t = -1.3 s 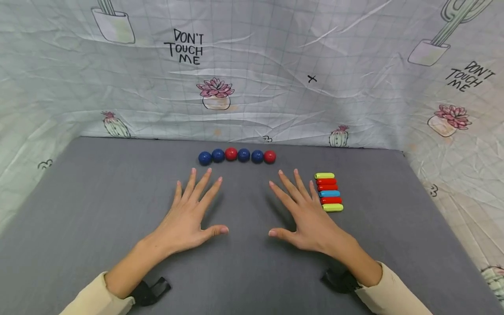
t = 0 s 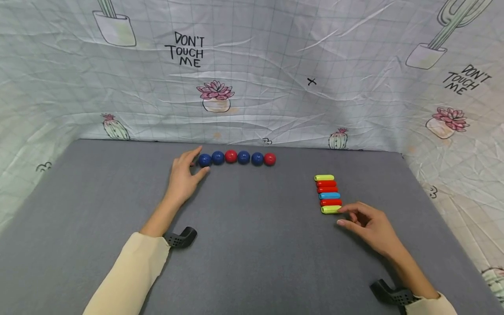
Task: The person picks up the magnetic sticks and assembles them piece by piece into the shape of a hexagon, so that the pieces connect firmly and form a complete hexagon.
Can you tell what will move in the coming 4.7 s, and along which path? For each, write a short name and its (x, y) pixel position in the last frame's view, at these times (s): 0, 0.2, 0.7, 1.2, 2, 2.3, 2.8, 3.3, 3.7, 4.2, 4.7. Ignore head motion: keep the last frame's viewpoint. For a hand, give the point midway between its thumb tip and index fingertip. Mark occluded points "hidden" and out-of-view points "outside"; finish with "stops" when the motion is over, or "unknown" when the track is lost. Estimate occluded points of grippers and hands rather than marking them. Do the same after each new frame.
blue magnetic ball: (205, 160) (205, 160) (205, 160) (204, 161) (202, 159) (202, 159) (211, 170) (231, 194) (239, 206) (239, 208) (240, 211)
yellow magnetic stick: (332, 209) (332, 209) (332, 209) (333, 211) (333, 208) (323, 202) (305, 193) (288, 191) (273, 197) (265, 204) (263, 208)
left hand: (202, 157) (204, 157) (205, 158) (205, 160) (203, 157) (203, 158) (212, 168) (233, 192) (241, 203) (240, 207) (241, 209)
right hand: (339, 219) (339, 218) (337, 215) (337, 215) (335, 213) (325, 206) (306, 197) (289, 195) (274, 200) (265, 206) (263, 209)

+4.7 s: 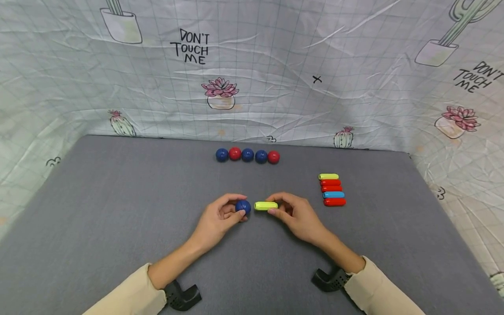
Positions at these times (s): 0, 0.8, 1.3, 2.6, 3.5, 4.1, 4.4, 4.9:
blue magnetic ball: (243, 208) (244, 210) (244, 211) (231, 214) (226, 215) stops
yellow magnetic stick: (266, 206) (264, 208) (263, 208) (247, 200) (243, 201) stops
red magnetic ball: (273, 157) (273, 157) (273, 157) (273, 157) (273, 157) (275, 157) (275, 161) (274, 169)
right hand: (266, 207) (264, 210) (263, 209) (270, 169) (271, 155) (272, 154) (273, 158) (272, 169)

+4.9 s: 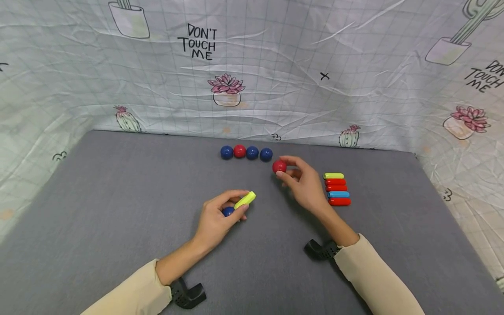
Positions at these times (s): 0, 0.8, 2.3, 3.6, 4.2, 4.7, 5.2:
blue magnetic ball: (228, 214) (229, 213) (231, 217) (232, 237) stops
yellow magnetic stick: (245, 200) (245, 201) (247, 205) (239, 219) stops
red magnetic ball: (280, 167) (267, 184) (262, 192) (247, 197) stops
right hand: (277, 167) (265, 185) (258, 193) (253, 198) (278, 197) (326, 200) (343, 203)

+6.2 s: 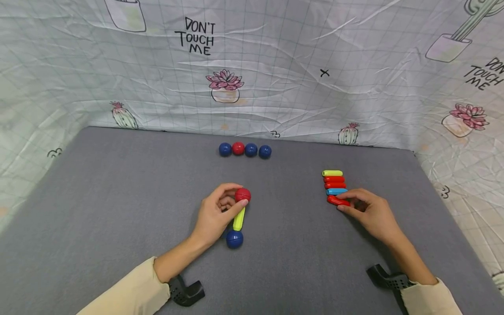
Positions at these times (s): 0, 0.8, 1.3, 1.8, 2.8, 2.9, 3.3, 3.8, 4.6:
red magnetic stick: (339, 201) (318, 191) (296, 188) (281, 185) (261, 189) (261, 189) (257, 190) (255, 187) (250, 184)
right hand: (339, 204) (320, 195) (297, 190) (282, 188) (261, 189) (260, 190) (256, 191) (255, 182) (249, 175)

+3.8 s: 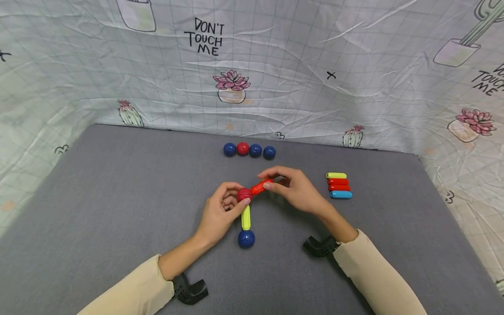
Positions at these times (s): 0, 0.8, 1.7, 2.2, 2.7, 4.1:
blue magnetic ball: (247, 239) (249, 239) (258, 249) (257, 249) (254, 252) (251, 254)
yellow magnetic stick: (246, 217) (247, 218) (247, 230) (246, 230) stops
red magnetic ball: (244, 196) (243, 197) (237, 212) stops
red magnetic stick: (261, 186) (257, 183) (243, 196) stops
right hand: (261, 182) (255, 175) (242, 182) (261, 156) (270, 151) (271, 154)

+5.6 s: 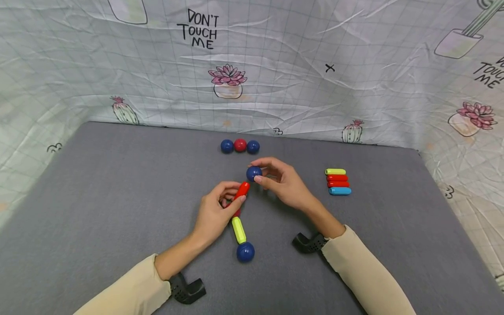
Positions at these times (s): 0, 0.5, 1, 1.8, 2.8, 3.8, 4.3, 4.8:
blue magnetic ball: (246, 252) (245, 252) (245, 255) (266, 254) (279, 234) stops
yellow magnetic stick: (239, 230) (238, 230) (237, 233) (250, 238) (259, 228) stops
red magnetic ball: (235, 213) (235, 212) (233, 215) (234, 224) (240, 222) stops
red magnetic stick: (241, 193) (242, 193) (240, 196) (237, 204) stops
blue magnetic ball: (254, 174) (252, 176) (249, 179) (239, 183) (230, 182) stops
left hand: (242, 193) (242, 192) (239, 189) (236, 184) (231, 182) stops
right hand: (252, 172) (250, 175) (248, 178) (241, 182) (269, 172) (346, 189) (346, 192) (344, 196)

